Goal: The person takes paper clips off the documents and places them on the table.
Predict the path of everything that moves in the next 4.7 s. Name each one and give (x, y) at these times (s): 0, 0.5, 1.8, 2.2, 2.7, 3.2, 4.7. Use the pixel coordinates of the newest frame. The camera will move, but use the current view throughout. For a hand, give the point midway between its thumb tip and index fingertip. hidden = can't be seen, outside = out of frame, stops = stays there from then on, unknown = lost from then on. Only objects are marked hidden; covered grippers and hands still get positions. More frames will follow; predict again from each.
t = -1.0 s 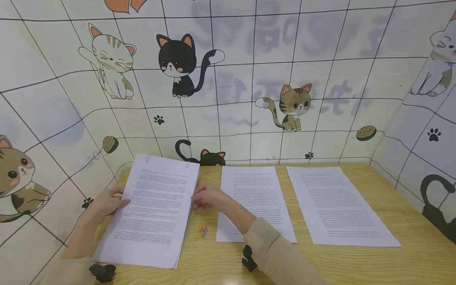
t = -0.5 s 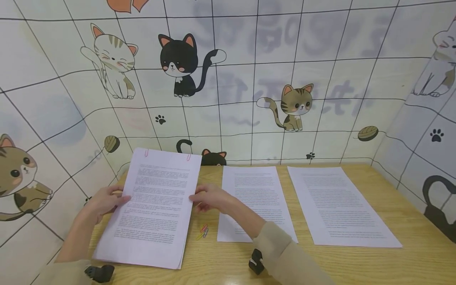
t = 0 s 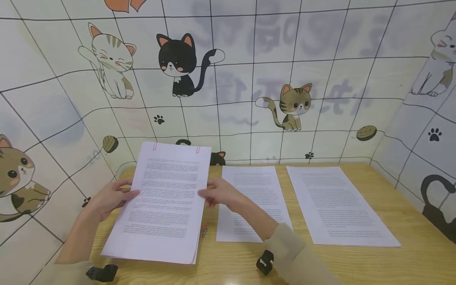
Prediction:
stack of printed white pages: (163, 201) (182, 197) (238, 196) (248, 195) (252, 196) (253, 199) (255, 214)
pink paper clip: (155, 146) (167, 143) (210, 143) (222, 141) (223, 142) (226, 144) (213, 171)
pink paper clip: (197, 150) (211, 143) (255, 140) (268, 139) (271, 140) (275, 142) (268, 156)
left hand: (143, 189) (158, 188) (209, 194) (220, 193) (223, 194) (224, 196) (214, 170)
right hand: (200, 193) (218, 186) (268, 182) (277, 183) (280, 183) (283, 183) (279, 191)

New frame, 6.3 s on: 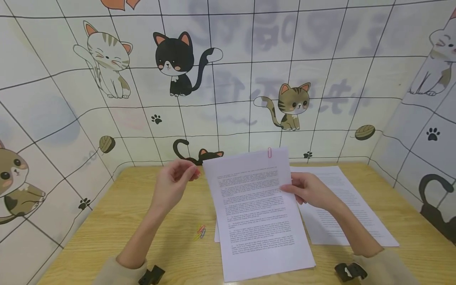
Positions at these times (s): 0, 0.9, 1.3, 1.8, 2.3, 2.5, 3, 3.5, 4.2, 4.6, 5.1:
pink paper clip: (197, 173) (196, 196) (197, 206) (195, 217) (195, 227) (195, 229) stops
left hand: (199, 170) (200, 193) (200, 203) (198, 213) (197, 224) (197, 227) (197, 227) (199, 208) (213, 186) (223, 176) (239, 164)

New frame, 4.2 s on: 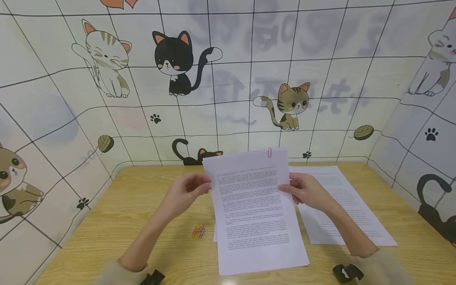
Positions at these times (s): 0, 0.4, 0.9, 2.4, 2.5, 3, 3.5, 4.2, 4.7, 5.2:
pink paper clip: (270, 152) (270, 151) (270, 153) (266, 161) (265, 161) (263, 158) (259, 155) (241, 169) (225, 180) (213, 193)
left hand: (213, 186) (222, 176) (238, 164) (269, 158) (269, 159) (266, 154) (262, 151) (245, 167) (229, 179) (216, 191)

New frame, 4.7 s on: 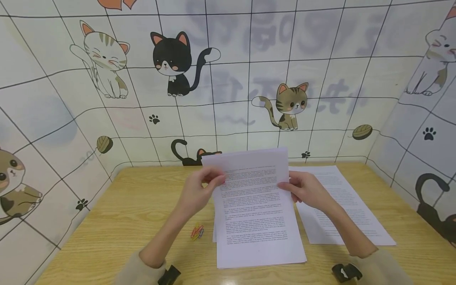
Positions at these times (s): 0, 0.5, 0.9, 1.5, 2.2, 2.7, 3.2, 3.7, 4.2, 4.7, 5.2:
stack of printed white pages: (254, 206) (253, 206) (253, 206) (252, 206) (253, 206) (253, 206) (253, 206) (254, 203) (252, 193) (247, 185) (241, 181)
pink paper clip: (224, 180) (211, 193) (204, 200) (200, 214) (201, 220) stops
left hand: (228, 179) (215, 191) (208, 199) (204, 212) (203, 218) (202, 215) (209, 197) (218, 191) (221, 189) (216, 182) (210, 176)

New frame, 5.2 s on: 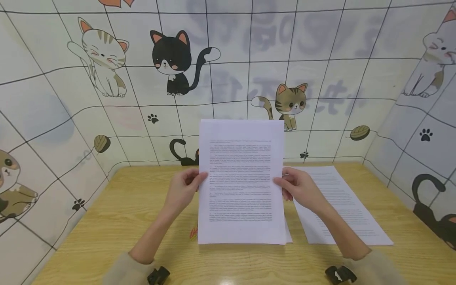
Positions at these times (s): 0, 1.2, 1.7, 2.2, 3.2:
stack of printed white pages: (241, 181) (205, 178) (187, 178) (172, 181) hidden
left hand: (210, 176) (175, 172) (158, 171) (144, 173) unknown
right hand: (277, 182) (240, 174) (224, 177) (209, 182) unknown

